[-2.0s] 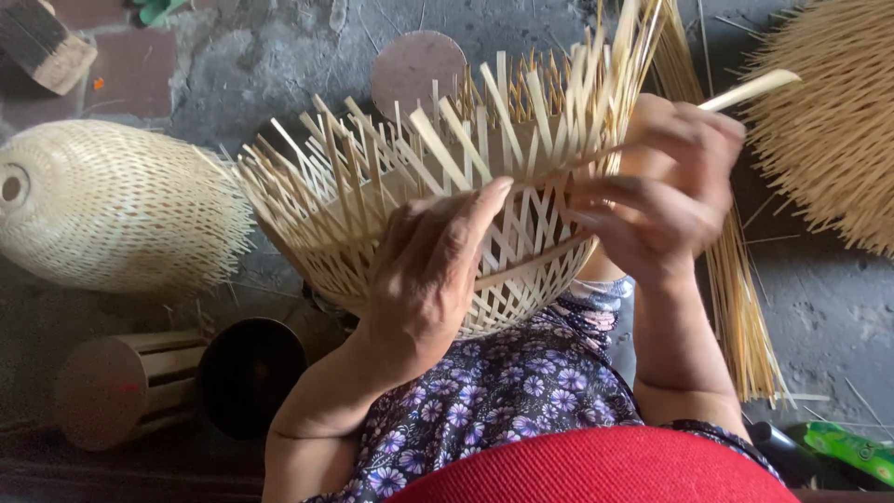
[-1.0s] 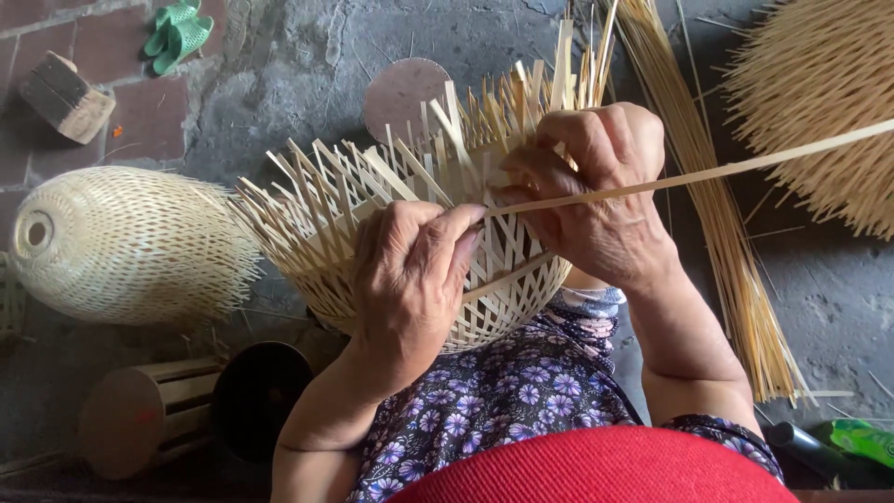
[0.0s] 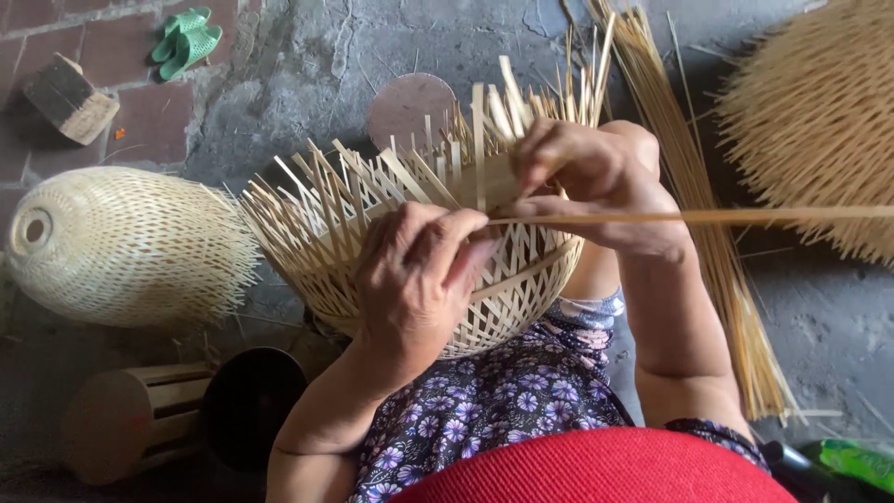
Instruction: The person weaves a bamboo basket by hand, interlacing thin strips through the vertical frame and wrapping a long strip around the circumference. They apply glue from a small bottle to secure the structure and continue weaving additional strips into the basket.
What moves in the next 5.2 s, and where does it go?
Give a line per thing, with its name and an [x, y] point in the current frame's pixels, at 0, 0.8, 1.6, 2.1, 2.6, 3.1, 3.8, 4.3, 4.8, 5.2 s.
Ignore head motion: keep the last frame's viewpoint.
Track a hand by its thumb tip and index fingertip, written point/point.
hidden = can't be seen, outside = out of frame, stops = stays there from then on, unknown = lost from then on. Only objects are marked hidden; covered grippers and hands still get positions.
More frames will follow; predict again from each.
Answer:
unfinished woven bamboo basket: [430, 235] [426, 227] [440, 228] [444, 220] [463, 212] [453, 228] [439, 241] [426, 259] [442, 230] [445, 226]
long bamboo weaving strip: [684, 215] [667, 180] [632, 134] [611, 132] [622, 125] [627, 87] [561, 193] [542, 223] [519, 233] [519, 219]
left hand: [493, 235]/[473, 222] [486, 224]/[478, 222] [495, 198]/[467, 200] [512, 194]/[482, 183] [503, 186]/[476, 167] [412, 307]/[302, 236] [416, 316]/[299, 221] [308, 332]/[211, 303] [305, 239]/[290, 218] [379, 239]/[336, 209]
right hand: [506, 215]/[520, 201] [551, 213]/[557, 214] [518, 199]/[529, 185] [524, 200]/[530, 186] [535, 216]/[541, 185] [554, 285]/[543, 186] [554, 274]/[587, 148] [529, 293]/[568, 186] [491, 302]/[533, 216] [496, 293]/[537, 192]

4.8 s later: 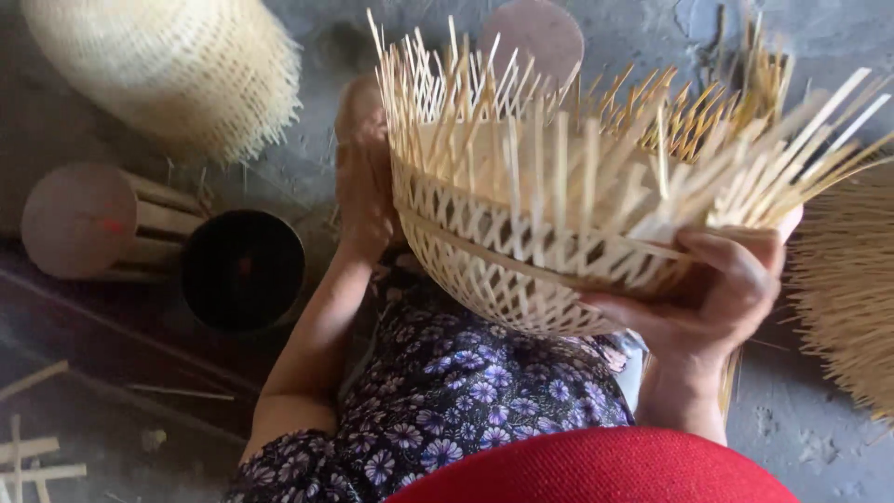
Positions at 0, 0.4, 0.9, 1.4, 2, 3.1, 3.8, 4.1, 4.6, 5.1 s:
unfinished woven bamboo basket: [559, 207] [574, 205] [567, 217] [580, 215] [586, 213] [590, 217] [592, 205] [592, 206] [587, 211] [578, 212]
long bamboo weaving strip: [664, 251] [666, 236] [666, 243] [644, 235] [650, 235] [853, 187] [833, 247] [855, 320] [870, 291] [854, 313]
left hand: [388, 145]/[383, 114] [513, 187]/[511, 132] [533, 190]/[530, 175] [575, 210]/[565, 206] [574, 229]/[550, 202] [631, 197]/[633, 145] [605, 239]/[643, 206] [611, 235]/[638, 202] [613, 234]/[626, 211] [609, 236]/[619, 213]
right hand: [586, 306]/[695, 241] [591, 298]/[710, 219] [590, 299]/[701, 223] [599, 305]/[666, 228] [602, 306]/[664, 227] [595, 313]/[639, 236] [733, 271]/[761, 251] [726, 254]/[765, 230] [681, 239]/[702, 214] [665, 230]/[700, 213]

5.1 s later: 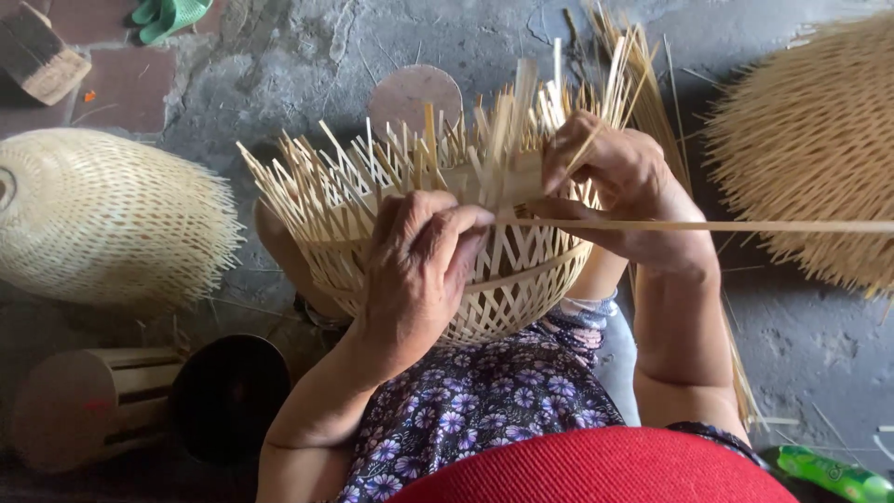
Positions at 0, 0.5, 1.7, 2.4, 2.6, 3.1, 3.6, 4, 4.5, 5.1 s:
unfinished woven bamboo basket: [440, 226] [442, 230] [442, 226] [436, 228] [434, 228] [438, 228] [445, 226] [451, 224] [494, 197] [498, 209]
long bamboo weaving strip: [684, 225] [682, 246] [671, 267] [672, 216] [664, 176] [682, 151] [646, 136] [640, 130] [716, 90] [727, 115]
left hand: [485, 233]/[477, 213] [483, 231]/[471, 213] [485, 236]/[477, 217] [491, 225]/[467, 216] [487, 222]/[474, 207] [488, 200]/[466, 207] [492, 193]/[466, 207] [496, 271]/[471, 235] [460, 192]/[462, 157] [434, 168]/[420, 143]
right hand: [512, 214]/[531, 190] [498, 217]/[495, 174] [497, 227]/[521, 191] [522, 211]/[541, 205] [499, 226]/[513, 215] [547, 199]/[560, 188] [536, 208]/[553, 200] [530, 207]/[546, 201] [569, 186]/[563, 181] [558, 206]/[550, 189]

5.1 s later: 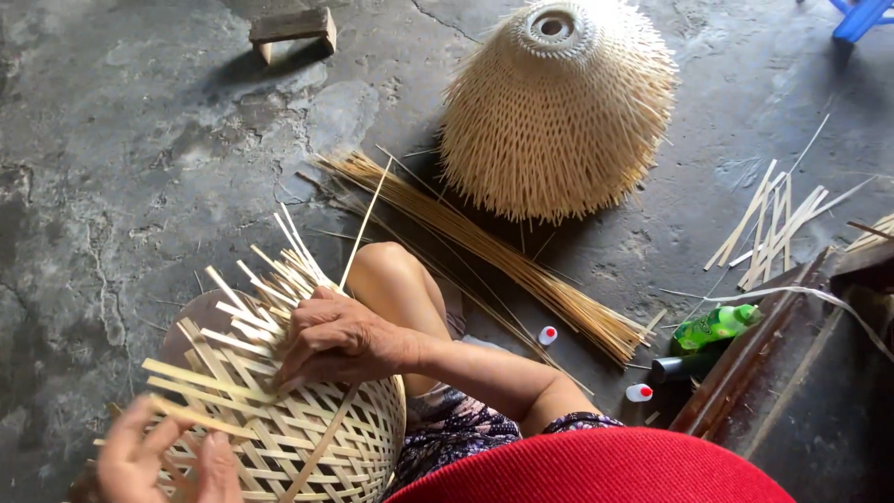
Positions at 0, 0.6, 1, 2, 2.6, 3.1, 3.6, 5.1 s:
unfinished woven bamboo basket: [279, 412] [270, 407] [240, 426] [243, 442] [241, 450] [253, 451] [238, 473] outside
long bamboo weaving strip: [359, 238] [358, 236] [333, 235] [344, 257] [346, 277] [402, 305] [336, 341] [364, 383]
left hand: [212, 420]/[185, 410] [215, 415]/[183, 400] [231, 412]/[205, 409] [342, 466]/[257, 438] outside outside [292, 482]/[211, 466] [267, 461]/[231, 486]
right hand: [299, 389]/[282, 383] [295, 391]/[277, 384] [298, 370]/[289, 363] [305, 372]/[307, 355] [364, 352]/[316, 275] [356, 418]/[319, 301] [342, 387]/[323, 280] [240, 460]/[238, 444]

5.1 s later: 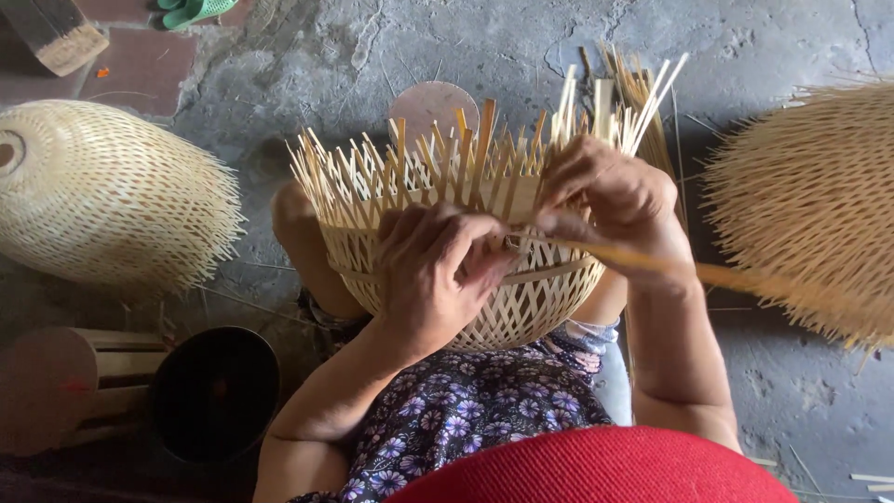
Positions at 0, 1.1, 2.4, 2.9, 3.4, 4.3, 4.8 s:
long bamboo weaving strip: [684, 268] [722, 202] [666, 172] [662, 170] [673, 169] [677, 176] [722, 201]
left hand: [511, 244]/[488, 235] [500, 209]/[484, 210] [489, 185]/[482, 148] [500, 192]/[493, 184] [510, 191]/[501, 128] [531, 203]/[532, 164] [540, 240]/[545, 212]
right hand: [524, 225]/[538, 214] [547, 222]/[558, 204] [548, 222]/[565, 210] [543, 225]/[560, 212] [544, 224]/[560, 214] [540, 223]/[554, 208] [615, 219]/[630, 198]

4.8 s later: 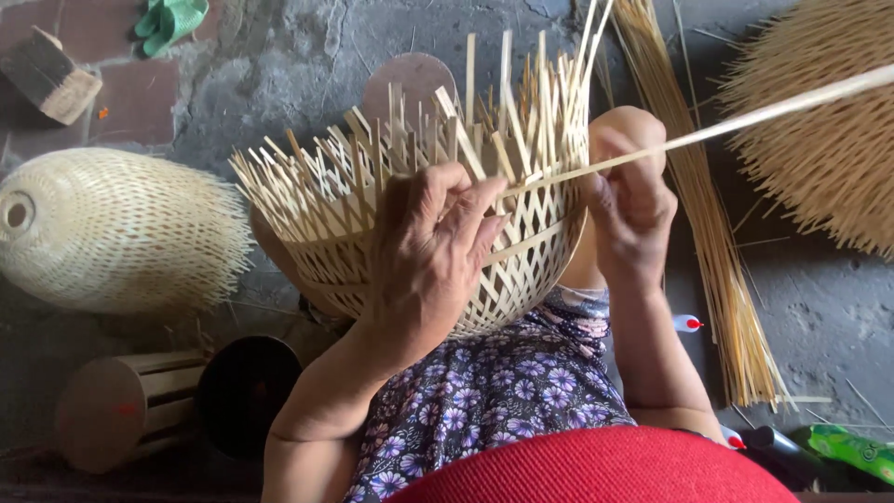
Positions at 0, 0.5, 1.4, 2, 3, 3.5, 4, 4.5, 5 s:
unfinished woven bamboo basket: [426, 221] [437, 219] [435, 220] [427, 219] [444, 217] [459, 204] [465, 199] [461, 196] [458, 198]
long bamboo weaving strip: [684, 141] [707, 186] [703, 222] [700, 179] [693, 141] [673, 137] [666, 124] stops
left hand: [499, 216]/[492, 187] [502, 209]/[489, 198] [502, 211]/[486, 200] [493, 199]/[480, 190] [492, 197]/[475, 190] [504, 204]/[505, 149] [509, 206]/[522, 151] stops
right hand: [583, 178]/[597, 152] [519, 201]/[512, 108] [498, 188]/[521, 175] [523, 205]/[524, 192] [544, 174]/[557, 173] [537, 184]/[552, 166] [533, 194]/[546, 160] [527, 193]/[541, 164] [525, 191]/[541, 166]

